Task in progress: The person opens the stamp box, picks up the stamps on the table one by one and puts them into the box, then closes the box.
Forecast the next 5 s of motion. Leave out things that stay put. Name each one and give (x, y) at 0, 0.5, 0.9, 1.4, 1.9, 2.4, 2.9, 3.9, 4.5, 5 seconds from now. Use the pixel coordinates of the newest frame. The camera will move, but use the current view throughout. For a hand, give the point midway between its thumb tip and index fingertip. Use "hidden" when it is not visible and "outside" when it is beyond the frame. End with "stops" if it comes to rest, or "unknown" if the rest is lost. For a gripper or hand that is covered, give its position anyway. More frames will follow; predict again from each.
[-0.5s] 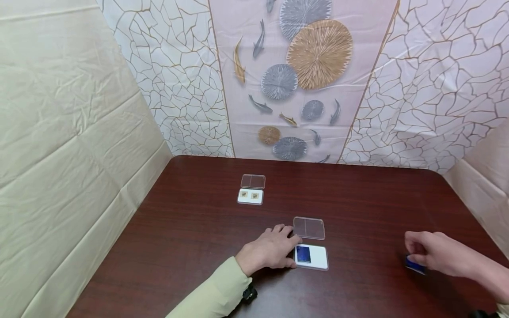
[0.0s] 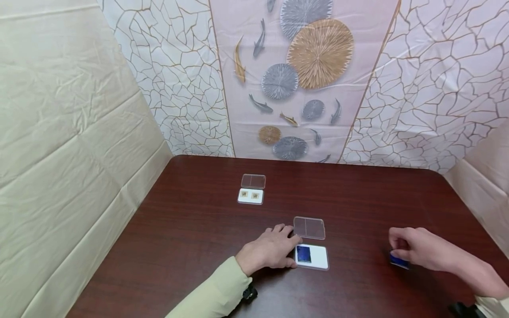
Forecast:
blue stamp: (400, 260) (384, 257) (365, 254) (349, 254) (331, 255) (318, 256) stops
right hand: (394, 251) (378, 247) (362, 245) (346, 246) (329, 246) (320, 248) (320, 247) (320, 234) (321, 228) (318, 226)

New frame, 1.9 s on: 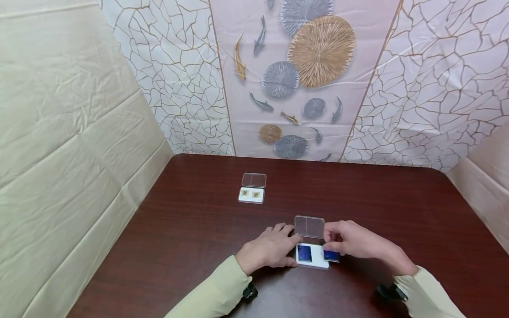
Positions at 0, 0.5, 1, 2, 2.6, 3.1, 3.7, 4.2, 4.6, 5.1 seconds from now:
blue stamp: (332, 254) (319, 255) stops
left hand: (305, 251) (304, 251) (304, 251) (303, 236) (307, 227) (308, 224) (308, 225) (307, 226) (308, 229) (309, 234)
right hand: (330, 246) (321, 247) (320, 247) (321, 233) (322, 227) (319, 226) (320, 227) (321, 228) (323, 230) (325, 234)

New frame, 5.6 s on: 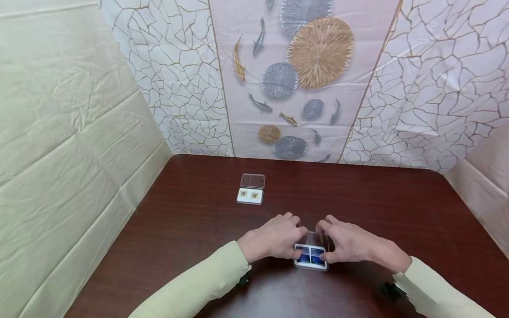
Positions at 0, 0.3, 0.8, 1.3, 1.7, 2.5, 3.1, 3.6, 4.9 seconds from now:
larger clear plastic lid: (312, 245) (313, 250) (311, 255) stops
left hand: (306, 244) (307, 249) (306, 253) (306, 255) (308, 253) (289, 221) (277, 201) (269, 189) (252, 180)
right hand: (323, 244) (323, 250) (321, 255) (321, 257) (320, 254) (307, 219) (293, 206) (281, 198) (271, 181)

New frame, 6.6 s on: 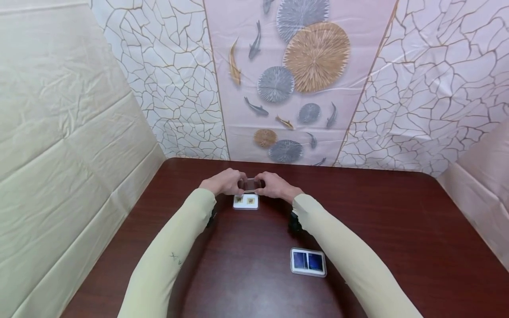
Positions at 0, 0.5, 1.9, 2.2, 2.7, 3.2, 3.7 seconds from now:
smaller clear plastic lid: (251, 185) (251, 188) (248, 200) stops
left hand: (250, 187) (251, 189) (248, 202) stops
right hand: (259, 186) (260, 189) (259, 202) stops

